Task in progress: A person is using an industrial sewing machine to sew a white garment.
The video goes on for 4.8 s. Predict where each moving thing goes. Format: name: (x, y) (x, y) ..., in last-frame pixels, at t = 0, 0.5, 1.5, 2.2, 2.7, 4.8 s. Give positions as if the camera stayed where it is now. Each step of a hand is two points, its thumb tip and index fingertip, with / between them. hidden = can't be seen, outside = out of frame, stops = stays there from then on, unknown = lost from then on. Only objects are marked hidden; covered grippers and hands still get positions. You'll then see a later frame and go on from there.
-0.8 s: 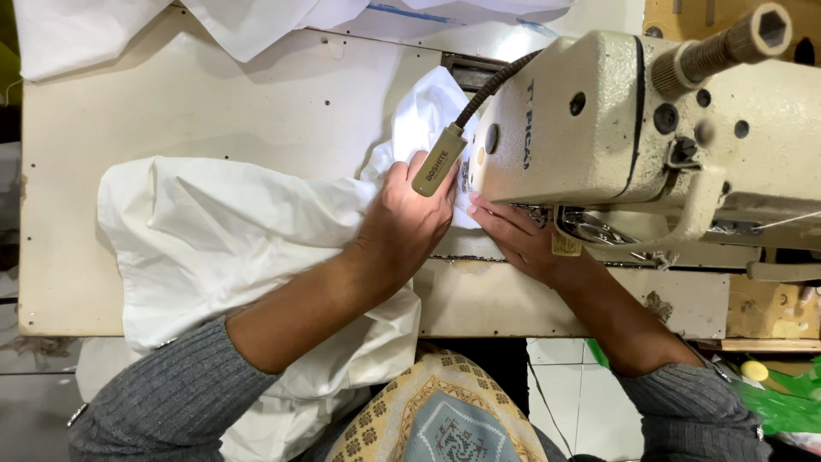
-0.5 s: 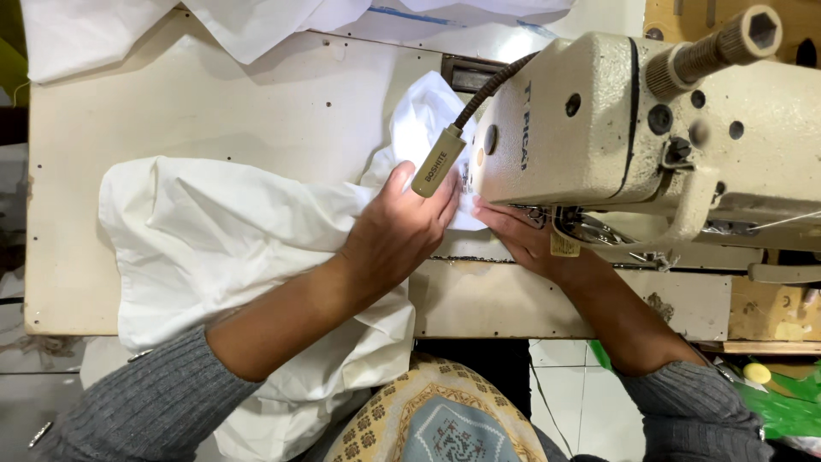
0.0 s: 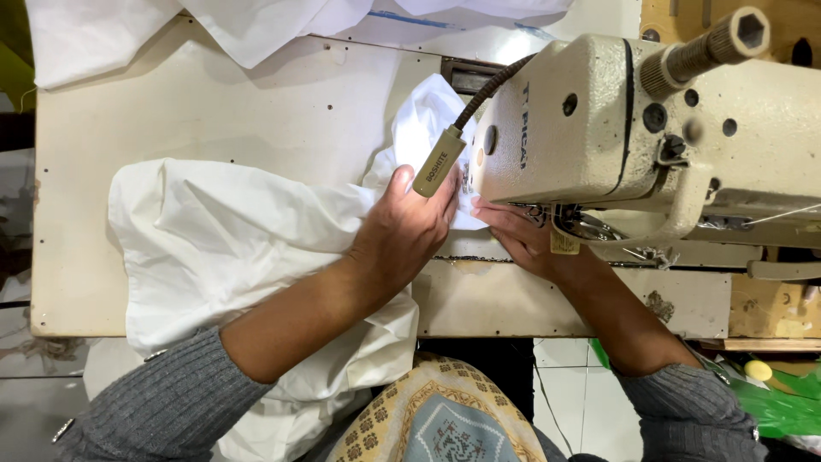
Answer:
left hand: (437, 202)/(462, 170) (432, 194)/(459, 172) (428, 195)/(445, 183) (426, 206)/(449, 204) (433, 193)/(456, 189) (445, 181)/(443, 191)
right hand: (486, 230)/(473, 220) (484, 226)/(468, 214) (501, 229)/(485, 219) (506, 222)/(490, 216) (505, 212)/(491, 208) unknown

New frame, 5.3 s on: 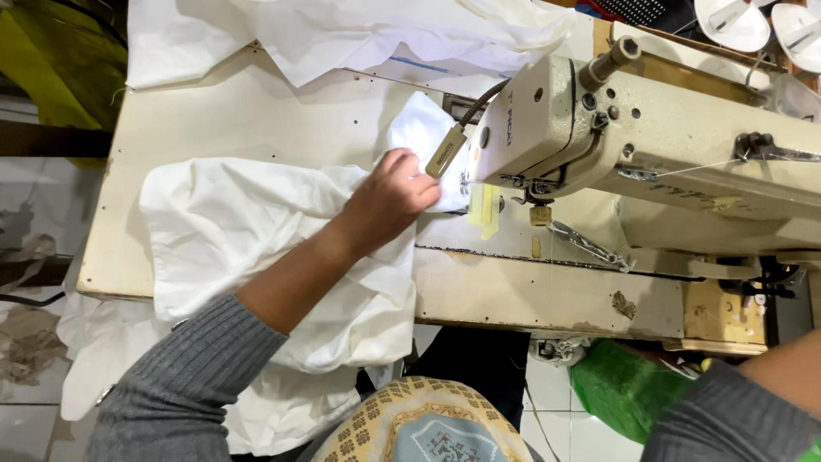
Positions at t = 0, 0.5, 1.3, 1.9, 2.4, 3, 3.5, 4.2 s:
white garment: (295, 244) (192, 297) (214, 334) (220, 334) (214, 336) (212, 337) (214, 335) (201, 341)
metal thread snips: hidden hidden (488, 268) (396, 284) (393, 272) (391, 251) (392, 289) (382, 285)
left hand: (432, 184)/(430, 189) (297, 217)/(306, 216) (331, 239)/(344, 243) (358, 241)/(362, 237) (357, 243)/(356, 238) (353, 238)/(359, 235) (348, 313)/(340, 255) (335, 303)/(343, 292)

